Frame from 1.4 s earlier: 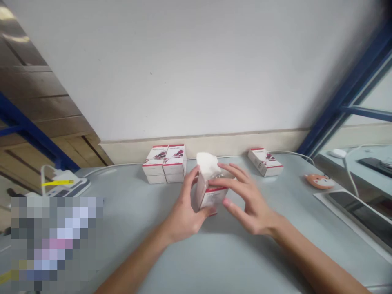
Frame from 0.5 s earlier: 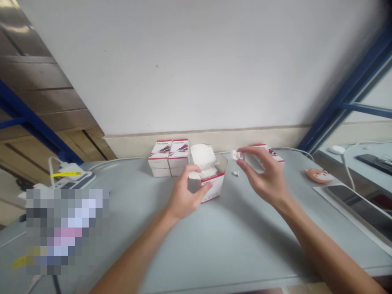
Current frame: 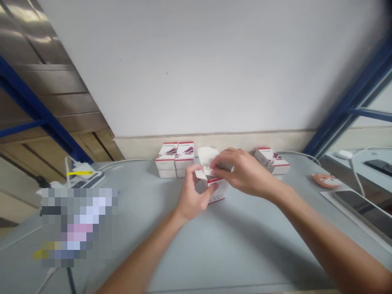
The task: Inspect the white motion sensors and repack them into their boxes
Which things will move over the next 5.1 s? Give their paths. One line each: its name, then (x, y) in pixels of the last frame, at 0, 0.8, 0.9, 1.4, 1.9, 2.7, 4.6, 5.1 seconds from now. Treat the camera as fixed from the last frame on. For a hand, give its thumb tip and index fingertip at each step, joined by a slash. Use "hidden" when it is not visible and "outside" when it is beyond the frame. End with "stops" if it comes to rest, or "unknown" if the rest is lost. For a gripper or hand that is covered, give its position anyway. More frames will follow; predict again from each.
white and red cardboard box: (214, 185) (214, 181) (215, 182) (216, 180) (218, 180) (215, 183) (173, 145) (169, 146)
small white mounting piece: (240, 176) (240, 176) (240, 177) (219, 162) hidden hidden hidden hidden
left hand: (214, 185)/(203, 171) (212, 183)/(208, 176) (212, 183)/(208, 175) (211, 183)/(218, 171) (213, 184)/(220, 172) (214, 182)/(217, 168) (156, 155)/(165, 151) (158, 159)/(163, 152)
right hand: (215, 169)/(213, 172) (242, 168)/(238, 164) (241, 176)/(239, 173) (235, 163)/(220, 164) (228, 164)/(226, 174) (224, 166)/(221, 156) (169, 154)/(161, 147) (160, 156)/(158, 147)

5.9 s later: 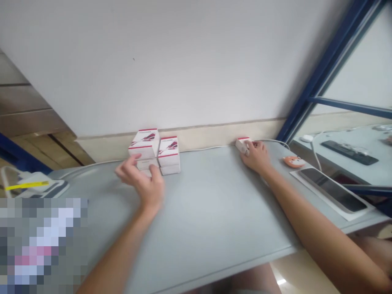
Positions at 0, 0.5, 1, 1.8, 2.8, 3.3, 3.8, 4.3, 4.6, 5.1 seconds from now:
white and red cardboard box: (246, 146) (239, 147) (238, 148) (208, 168) (214, 173) (209, 173) (204, 170) (204, 171) (201, 169) (203, 166)
left hand: (153, 169)/(142, 156) (141, 162)/(126, 156) (156, 165)/(146, 154) (212, 164)/(198, 152) (215, 184)/(217, 174) (210, 179)/(211, 168) (212, 178)/(193, 157) (205, 178)/(217, 180) (204, 177)/(216, 177) (207, 174)/(211, 162)
right hand: (244, 151)/(246, 141) (237, 153)/(239, 145) (237, 155)/(238, 145) (218, 151)/(213, 151) (222, 151)/(220, 144) (222, 166)/(212, 157) (220, 159)/(217, 159) (218, 156)/(218, 161) (212, 162)/(212, 164) (228, 144)/(231, 149)

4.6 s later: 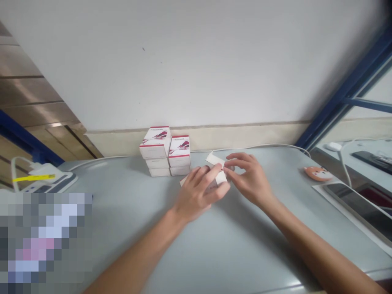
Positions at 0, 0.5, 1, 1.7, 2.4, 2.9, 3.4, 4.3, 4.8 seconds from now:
white motion sensor with antenna: hidden (232, 160) (263, 150) (222, 175) (234, 193) (227, 193) (220, 189) (231, 207) (232, 204)
clear plastic bag: hidden (234, 159) (264, 151) (225, 170) (243, 169) (237, 165) (237, 174) stops
left hand: (212, 184)/(226, 186) (215, 181)/(221, 169) (205, 172)/(205, 156) (218, 168)/(224, 165) (234, 186)/(237, 185) (220, 181)/(237, 179) (213, 178)/(227, 174) (230, 195)/(241, 199) (227, 193)/(238, 194)
right hand: (222, 168)/(222, 170) (242, 150)/(245, 155) (266, 146)/(269, 148) (237, 156)/(230, 160) (257, 144)/(254, 149) (239, 156)/(237, 154) (230, 161)/(235, 178) (301, 131)/(298, 141) (275, 140)/(276, 144)

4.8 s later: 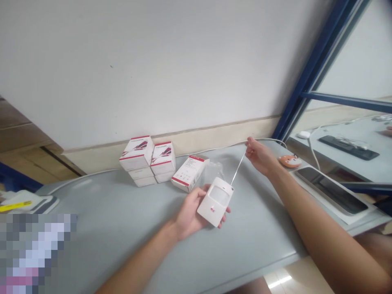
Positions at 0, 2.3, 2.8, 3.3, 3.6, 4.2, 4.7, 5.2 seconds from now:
white motion sensor with antenna: (216, 202) hidden (214, 200) (211, 199) (206, 193) (208, 198) (200, 192) (188, 179)

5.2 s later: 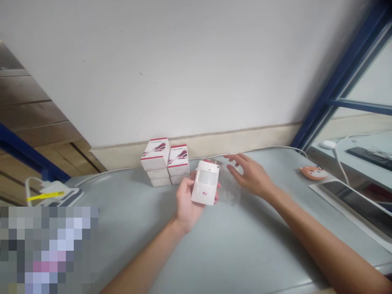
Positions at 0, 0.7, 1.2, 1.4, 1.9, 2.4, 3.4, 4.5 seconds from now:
white motion sensor with antenna: (205, 183) (212, 189) (215, 193) (216, 193) (217, 189) (223, 181) (228, 185) (204, 170)
clear plastic bag: (228, 186) (237, 163) (232, 167) (228, 170) (225, 166) (228, 175) (229, 185) (202, 171)
left hand: (198, 179)/(211, 172) (206, 183)/(216, 177) (208, 186)/(217, 181) (209, 186)/(216, 178) (222, 184)/(216, 179) (228, 195)/(220, 172) (233, 204)/(226, 184) (208, 175)/(192, 154)
right hand: (229, 166)/(224, 158) (247, 149)/(248, 156) (246, 148)/(245, 155) (243, 151)/(242, 157) (234, 161)/(227, 153) (230, 190)/(224, 185) (228, 203)/(223, 196) (221, 170)/(225, 173)

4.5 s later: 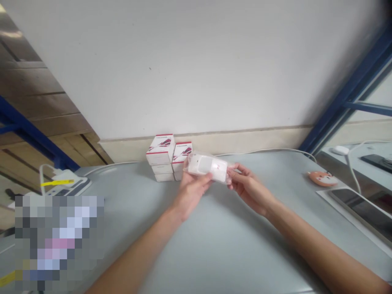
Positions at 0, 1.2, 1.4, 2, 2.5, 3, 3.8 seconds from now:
white and red cardboard box: (205, 171) (205, 171) (205, 171) (205, 171) (214, 176) (217, 179) (213, 172)
white motion sensor with antenna: (208, 167) (210, 177) (208, 180) (208, 179) (237, 149) (230, 157) hidden
clear plastic bag: (209, 167) (212, 177) (210, 179) (208, 179) (239, 145) (230, 153) hidden
left hand: (212, 173)/(197, 151) (201, 164)/(219, 177) (200, 167)/(218, 181) (199, 165)/(213, 174) (212, 187)/(210, 181) (218, 191)/(219, 172) (214, 185)/(207, 164)
right hand: (226, 169)/(229, 173) (232, 171)/(233, 177) (231, 174)/(231, 173) (217, 194)/(215, 168) (242, 153)/(239, 154) (234, 162)/(233, 171) (230, 168)/(221, 165)

